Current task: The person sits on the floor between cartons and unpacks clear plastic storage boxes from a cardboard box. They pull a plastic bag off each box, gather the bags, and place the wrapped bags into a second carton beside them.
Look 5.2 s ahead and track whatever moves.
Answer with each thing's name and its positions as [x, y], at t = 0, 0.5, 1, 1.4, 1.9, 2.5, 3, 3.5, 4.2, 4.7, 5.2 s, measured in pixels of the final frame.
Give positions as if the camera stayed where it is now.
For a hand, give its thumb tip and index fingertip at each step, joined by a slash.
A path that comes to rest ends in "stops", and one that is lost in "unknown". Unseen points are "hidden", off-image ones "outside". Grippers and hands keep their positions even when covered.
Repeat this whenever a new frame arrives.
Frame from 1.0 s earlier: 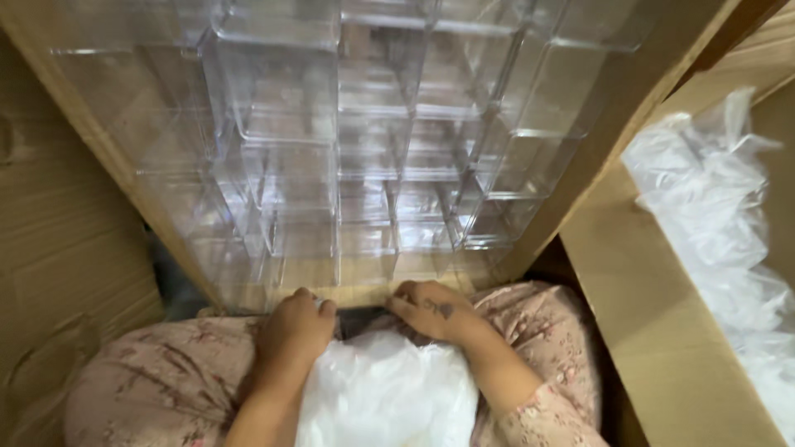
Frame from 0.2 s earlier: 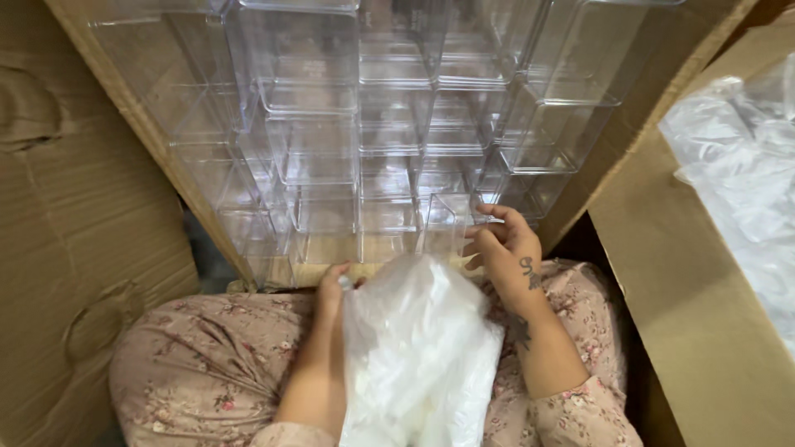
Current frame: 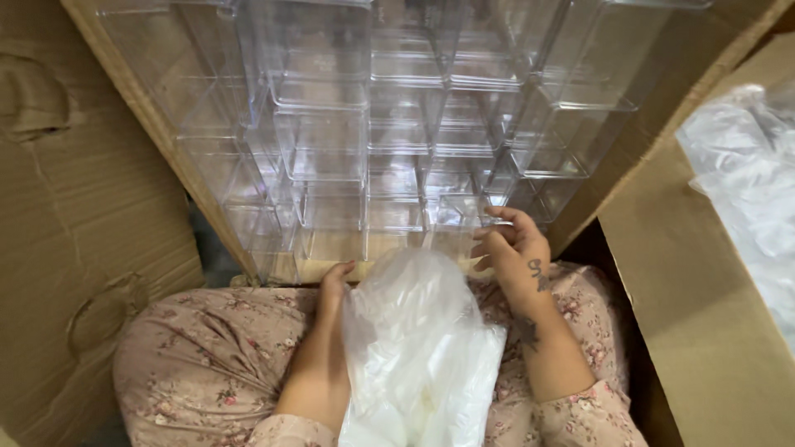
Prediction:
clear plastic storage box: [453, 230] [460, 237] [457, 236] [483, 235] outside outside outside outside hidden hidden hidden
thin translucent plastic bag: [410, 320] [414, 332] [418, 341] [437, 378] outside outside outside outside [407, 299] [410, 317] [411, 327]
left hand: [352, 243]/[362, 242] [348, 253]/[358, 251] [353, 248]/[363, 250] [379, 263]/[379, 260] [531, 365]/[539, 360] outside outside [282, 327]/[315, 292] [407, 254]/[398, 238] [411, 248]/[405, 233] [415, 244]/[415, 257]
right hand: [491, 235]/[489, 211] [495, 238]/[496, 215] [492, 235]/[496, 210] [508, 226]/[512, 201] [690, 429]/[711, 405] [444, 231]/[449, 212] [446, 214]/[451, 217] [436, 264]/[420, 229] [434, 245]/[429, 243] [434, 251]/[429, 230] [430, 260]/[424, 259]

